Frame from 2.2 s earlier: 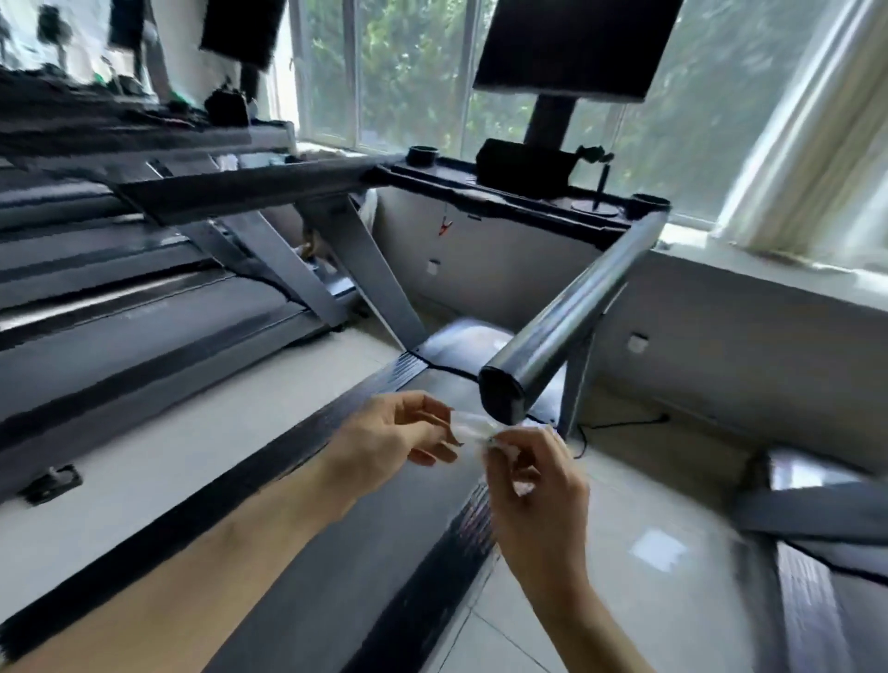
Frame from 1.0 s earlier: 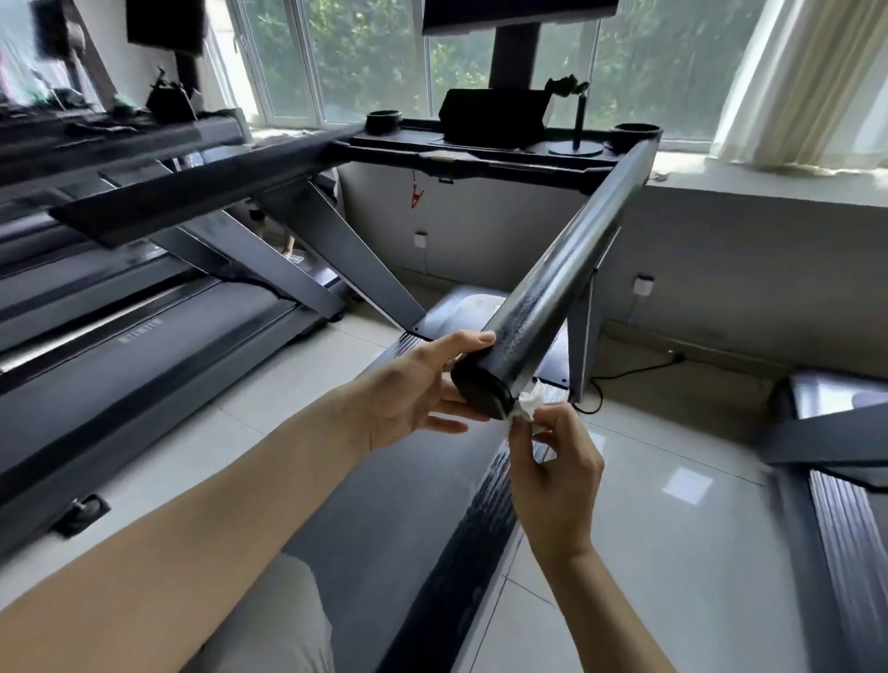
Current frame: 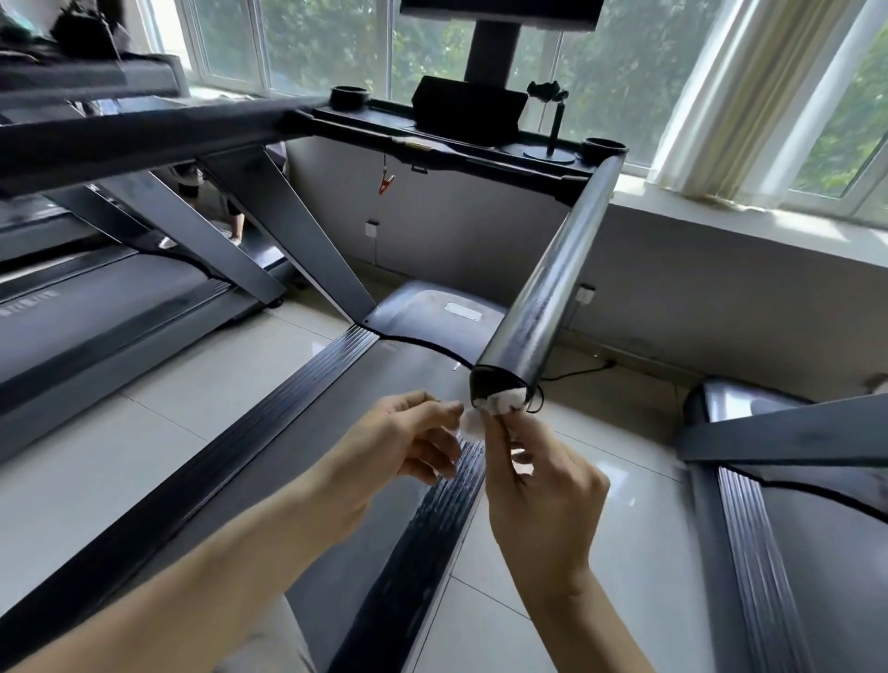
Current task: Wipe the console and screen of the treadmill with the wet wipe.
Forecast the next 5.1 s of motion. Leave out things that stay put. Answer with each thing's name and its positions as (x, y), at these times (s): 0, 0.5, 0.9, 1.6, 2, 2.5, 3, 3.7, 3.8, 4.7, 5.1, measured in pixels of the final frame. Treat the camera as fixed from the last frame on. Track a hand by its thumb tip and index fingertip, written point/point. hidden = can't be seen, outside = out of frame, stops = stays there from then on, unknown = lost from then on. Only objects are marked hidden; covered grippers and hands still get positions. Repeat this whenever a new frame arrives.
white wet wipe: (491, 409) (469, 393) (459, 387) (534, 321) (549, 260) (550, 268) (521, 298) (520, 303) (498, 349) (536, 293) (538, 267)
left hand: (467, 405)/(458, 432) (474, 393)/(465, 393) (468, 385)/(475, 376) (525, 325)/(527, 326) (546, 267)/(546, 258) (546, 271)/(543, 268) (514, 315)/(509, 304) (518, 310)/(526, 305) (496, 362)/(500, 352) (539, 299)/(542, 282) (536, 277)/(538, 263)
right hand: (497, 410)/(497, 427) (549, 405)/(520, 402) (563, 364)/(547, 379) (585, 293)/(568, 312) (575, 332)/(555, 322) (572, 315)/(551, 309) (544, 321)/(558, 307) (548, 322)/(556, 306) (549, 323)/(553, 302) (575, 264)/(559, 279) (577, 271)/(562, 278)

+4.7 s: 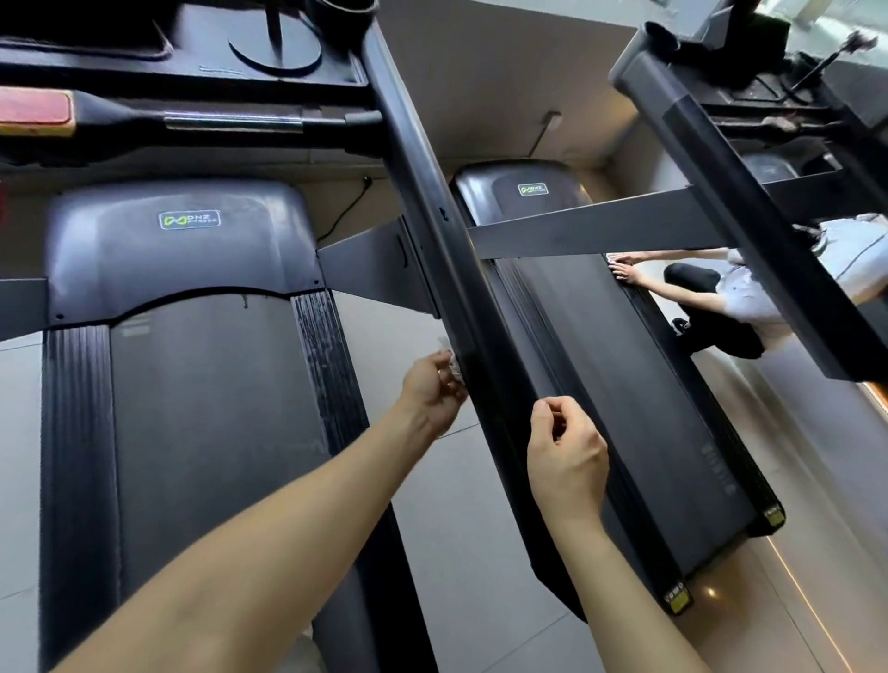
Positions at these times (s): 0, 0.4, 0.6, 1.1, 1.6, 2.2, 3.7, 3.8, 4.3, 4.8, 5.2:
white wet wipe: (452, 364) (452, 350) (460, 348) (491, 337) (455, 244) (437, 197) (429, 230) (415, 210) (411, 132) (380, 160) (393, 126)
left hand: (453, 362)/(456, 355) (452, 358)/(456, 351) (461, 357)/(461, 351) (494, 351)/(490, 347) (460, 248)/(452, 252) (443, 199)/(435, 208) (465, 256)/(464, 244) (476, 243)/(431, 199) (458, 168)/(419, 139) (413, 137)/(391, 158) (439, 159)/(403, 130)
right hand: (545, 404)/(533, 419) (544, 404)/(534, 415) (542, 405)/(533, 416) (555, 403)/(539, 425) (556, 396)/(534, 423) (521, 309)/(507, 340) (514, 310)/(509, 338) (513, 311)/(507, 341) (467, 207)/(459, 223) (458, 191)/(444, 193) (458, 192)/(444, 193)

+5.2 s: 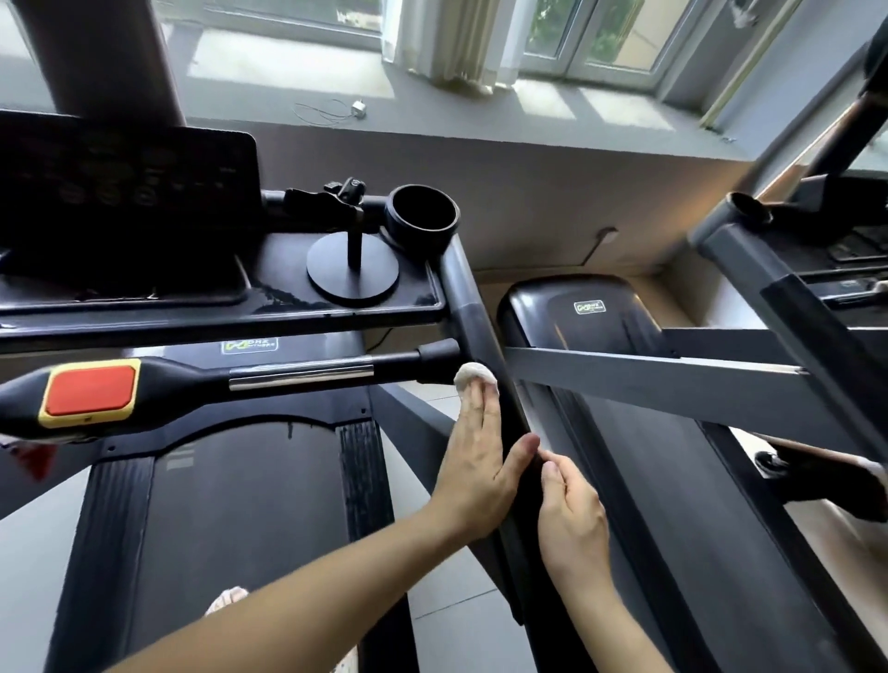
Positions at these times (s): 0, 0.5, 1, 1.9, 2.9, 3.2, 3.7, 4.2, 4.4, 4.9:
white wet wipe: (475, 376) (451, 318) (454, 345) (475, 472) (489, 533) (471, 433) (483, 533) (492, 576) (439, 490) (439, 456)
left hand: (529, 427)/(485, 374) (521, 355)/(463, 320) (454, 344)/(445, 342) (469, 473)/(470, 476) (480, 530)/(480, 533) (456, 439)/(460, 441) (477, 525)/(476, 529) (483, 553)/(486, 550) (434, 482)/(437, 485) (430, 450)/(436, 454)
right hand: (551, 464)/(531, 454) (547, 462)/(539, 450) (525, 461)/(529, 456) (468, 660)/(464, 637) (513, 579)/(511, 551) (520, 576)/(512, 554) (521, 578)/(507, 560) (520, 581)/(505, 564) (532, 580)/(523, 561) (498, 577)/(524, 560)

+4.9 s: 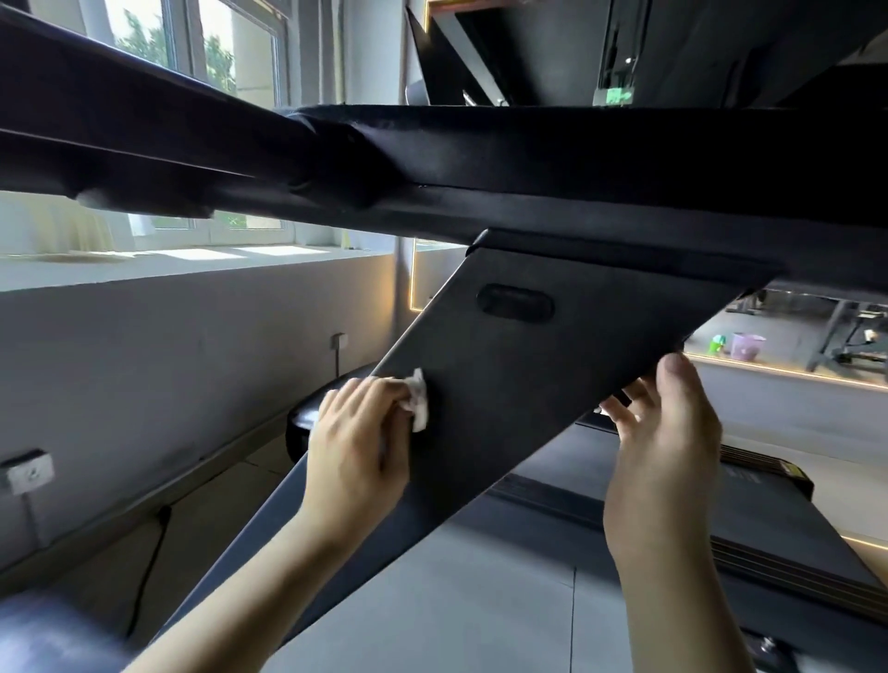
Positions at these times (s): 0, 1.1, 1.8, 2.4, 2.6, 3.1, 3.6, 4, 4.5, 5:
white wet wipe: (415, 398) (454, 314) (325, 492) (428, 442) (499, 436) (502, 439) (485, 438) (336, 541) (286, 574) (263, 573)
left hand: (395, 402)/(407, 403) (346, 334)/(348, 332) (308, 426)/(343, 433) (315, 422)/(314, 454) (320, 422)/(317, 456) (319, 420)/(311, 455) (324, 424)/(332, 434) (304, 427)/(324, 447) (264, 493)/(270, 510) (267, 492)/(265, 516)
right hand: (668, 359)/(647, 337) (387, 385)/(415, 311) (315, 565)/(321, 483) (402, 506)/(414, 436) (438, 497)/(475, 431) (450, 503)/(483, 434) (451, 509)/(479, 442) (338, 606)/(328, 549) (282, 644)/(279, 569) (254, 664)/(238, 604)

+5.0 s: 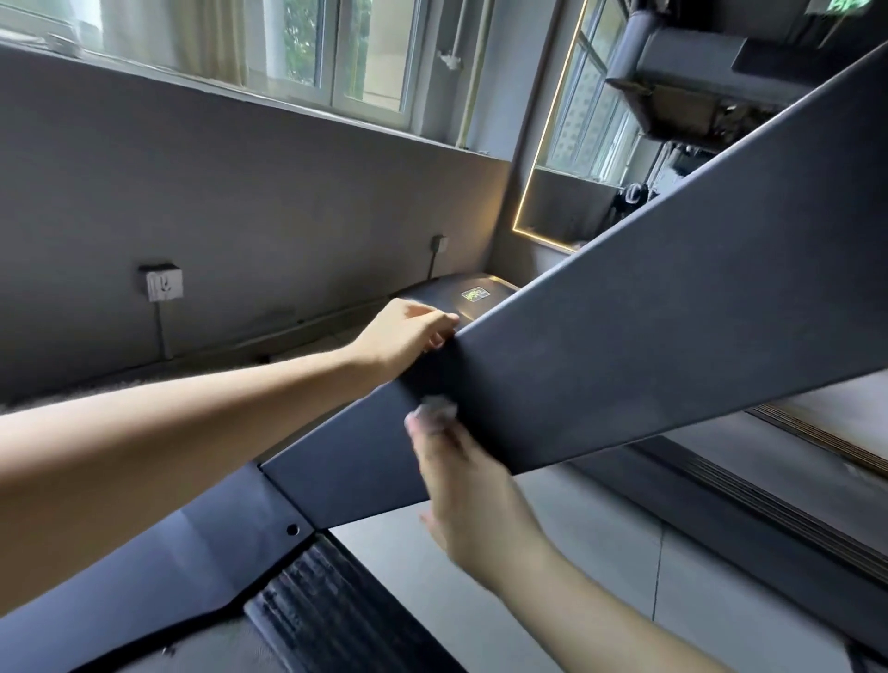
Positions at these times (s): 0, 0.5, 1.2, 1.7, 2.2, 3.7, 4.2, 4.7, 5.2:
white wet wipe: (434, 412) (383, 424) (367, 414) (390, 488) (512, 441) (460, 451) (423, 489) (349, 488) (330, 514)
left hand: (454, 319)/(450, 346) (396, 347)/(400, 365) (301, 447)/(312, 461) (370, 476)/(369, 505) (475, 457)/(484, 490) (449, 463)/(446, 463) (411, 495)/(409, 496) (346, 487)/(345, 494) (327, 516)/(327, 515)
right hand: (417, 505)/(404, 437) (378, 499)/(366, 454) (359, 472)/(352, 415) (393, 543)/(381, 486) (509, 498)/(496, 439) (556, 448)/(555, 449) (506, 466)/(497, 462) (482, 465)/(479, 465) (480, 468)/(475, 464)

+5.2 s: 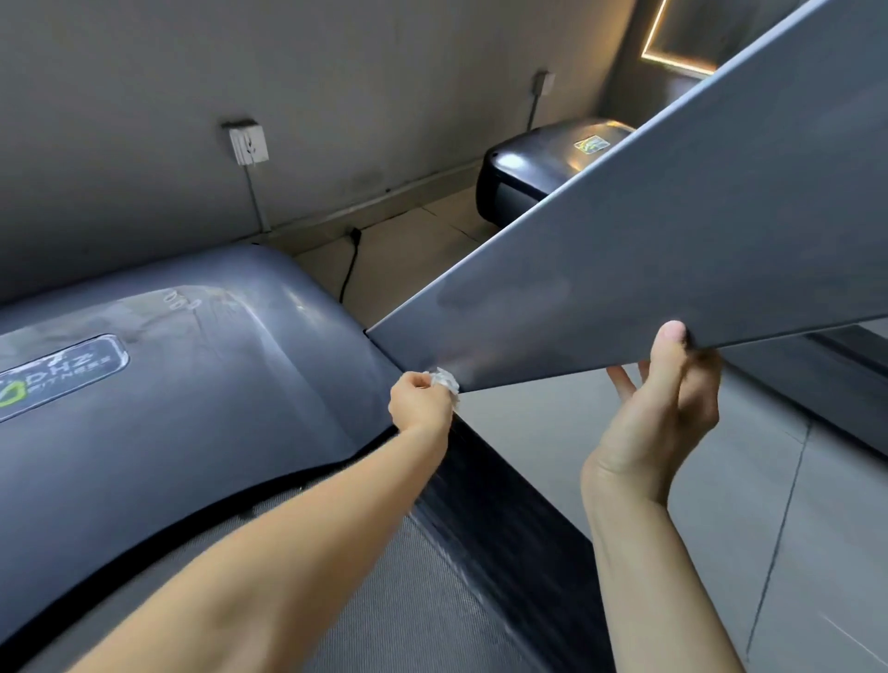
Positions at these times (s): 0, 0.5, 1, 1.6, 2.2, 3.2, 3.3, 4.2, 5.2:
white wet wipe: (444, 383) (552, 334) (441, 353) (414, 343) (390, 333) (624, 301) (681, 287) hidden hidden
left hand: (441, 385)/(441, 384) (538, 332)/(541, 328) (436, 353)/(434, 360) (376, 328)/(371, 329) (384, 334)/(386, 338) (604, 299)/(619, 302) (658, 294)/(672, 292) unknown
right hand: (676, 333)/(658, 329) (677, 329)/(653, 340) (677, 329)/(654, 326) (682, 333)/(655, 330) (675, 333)/(652, 324) (652, 342)/(647, 327) (646, 355)/(646, 331) unknown

